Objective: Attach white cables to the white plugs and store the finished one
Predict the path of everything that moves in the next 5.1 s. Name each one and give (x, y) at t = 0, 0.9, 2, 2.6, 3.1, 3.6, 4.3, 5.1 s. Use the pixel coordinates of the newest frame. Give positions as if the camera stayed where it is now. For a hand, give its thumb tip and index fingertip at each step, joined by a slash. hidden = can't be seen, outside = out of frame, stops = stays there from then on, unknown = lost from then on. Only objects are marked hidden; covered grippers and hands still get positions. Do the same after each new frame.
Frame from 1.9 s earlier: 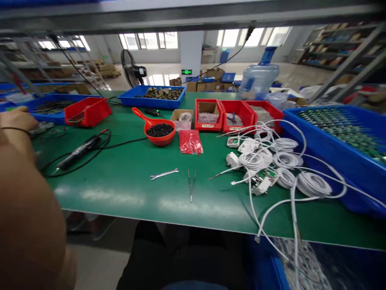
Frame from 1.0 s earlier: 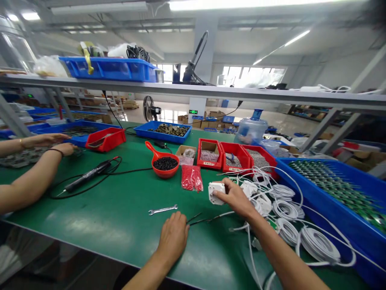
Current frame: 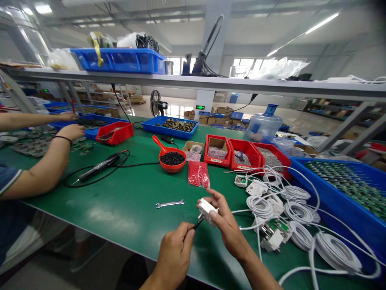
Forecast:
white plug with circuit board: (207, 212) (201, 252) (204, 248) (202, 216) stops
metal tweezers: (197, 224) hidden (196, 251) (192, 215) (187, 217) (186, 219) stops
coiled white cable: (261, 207) (261, 207) (261, 207) hidden hidden (276, 178) (219, 174) (129, 186)
right hand: (211, 209)/(208, 191) (212, 275)/(201, 240) (213, 259)/(205, 235) (237, 201)/(243, 194) (266, 201)/(263, 196) (275, 175)/(275, 162) (277, 196)/(269, 180) (208, 197)/(206, 201)

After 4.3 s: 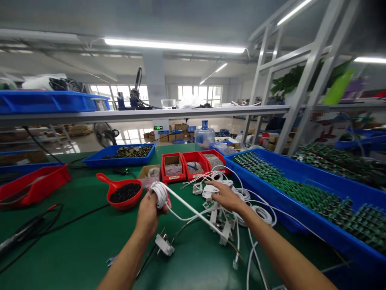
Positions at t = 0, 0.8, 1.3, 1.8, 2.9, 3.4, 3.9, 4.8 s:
coiled white cable: (159, 194) (32, 263) (61, 256) (58, 253) (63, 244) (71, 242) (80, 238) (79, 241)
left hand: (161, 187)/(163, 193) (43, 255)/(43, 245) (44, 276)/(74, 249) (129, 220)/(135, 216) (109, 207)/(114, 211) (132, 207)/(133, 212) (140, 215)/(142, 218) (141, 218)/(143, 221)
right hand: (209, 193)/(203, 182) (155, 221)/(155, 226) (154, 219)/(156, 222) (128, 216)/(129, 219) (118, 197)/(118, 198) (144, 214)/(143, 214) (144, 214)/(147, 212) (142, 218)/(145, 216)

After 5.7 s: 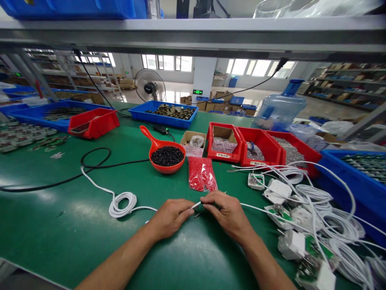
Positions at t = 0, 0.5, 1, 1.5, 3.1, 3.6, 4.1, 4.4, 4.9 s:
coiled white cable: (123, 205) (118, 204) (117, 203) (114, 204) (106, 203) (102, 205) (99, 207) (108, 203) (108, 203)
left hand: (193, 211)/(199, 212) (191, 211)/(193, 214) (189, 212)/(189, 217) (188, 204)/(191, 203) (188, 207)/(193, 212) unknown
right hand: (204, 204)/(200, 202) (198, 210)/(196, 209) (195, 211)/(194, 209) (203, 200)/(202, 196) (197, 211)/(192, 204) unknown

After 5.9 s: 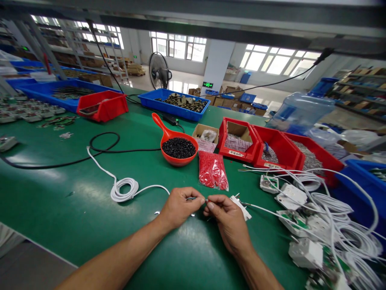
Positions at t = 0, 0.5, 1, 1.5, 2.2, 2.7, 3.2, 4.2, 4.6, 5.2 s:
left hand: (204, 199)/(204, 202) (204, 199)/(205, 203) (204, 203)/(207, 206) (204, 203)/(207, 206) (203, 203)/(206, 205) (203, 203)/(205, 206) (200, 204)/(204, 206) (200, 205)/(201, 208) stops
right hand: (209, 203)/(209, 199) (209, 204)/(209, 199) (208, 206)/(212, 196) (209, 206)/(210, 202) (208, 205)/(208, 205) (210, 204)/(208, 206) (209, 203)/(207, 206) (208, 205)/(207, 208) (206, 204)/(205, 206) (207, 210)/(206, 209)

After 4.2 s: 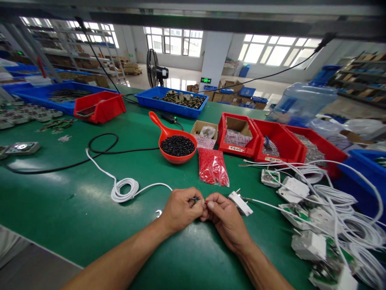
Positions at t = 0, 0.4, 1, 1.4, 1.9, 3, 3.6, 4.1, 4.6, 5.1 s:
left hand: (200, 202)/(202, 206) (199, 202)/(200, 206) (201, 204)/(202, 207) (202, 207)/(205, 209) (204, 205)/(199, 216) (206, 206)/(200, 215) (205, 201)/(204, 206) (202, 202)/(203, 206) (205, 206)/(202, 210) (205, 201)/(203, 209)
right hand: (208, 202)/(207, 205) (206, 201)/(205, 203) (208, 207)/(206, 206) (212, 213)/(210, 211) (213, 211)/(212, 211) (213, 212)/(209, 210) (222, 204)/(220, 202) (213, 204)/(210, 203) (213, 206)/(210, 207) (212, 205)/(210, 202)

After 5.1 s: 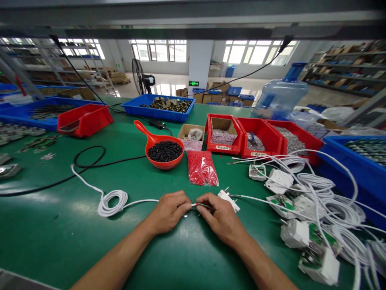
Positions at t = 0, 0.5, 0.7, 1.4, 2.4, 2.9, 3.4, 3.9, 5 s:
white plug with circuit board: (229, 201) (229, 201) (229, 201) (229, 201) (232, 200) (229, 212) (226, 228) (221, 250) (238, 213)
coiled white cable: (113, 203) (113, 203) (113, 203) (113, 203) (114, 203) (103, 207) (108, 212) stops
small black cable grommet: hidden hidden hidden hidden hidden (176, 206) (182, 219) (182, 219) hidden
left hand: (191, 204)/(190, 212) (192, 207)/(191, 215) (193, 208)/(191, 215) (192, 204)/(190, 213) (194, 200)/(195, 202) (223, 206)/(216, 203) (207, 260)/(208, 275) (208, 250)/(202, 264) (207, 231)/(201, 219)
right hand: (199, 207)/(196, 204) (197, 210)/(197, 213) (196, 209)/(197, 211) (196, 211)/(195, 209) (224, 200)/(230, 178) unknown

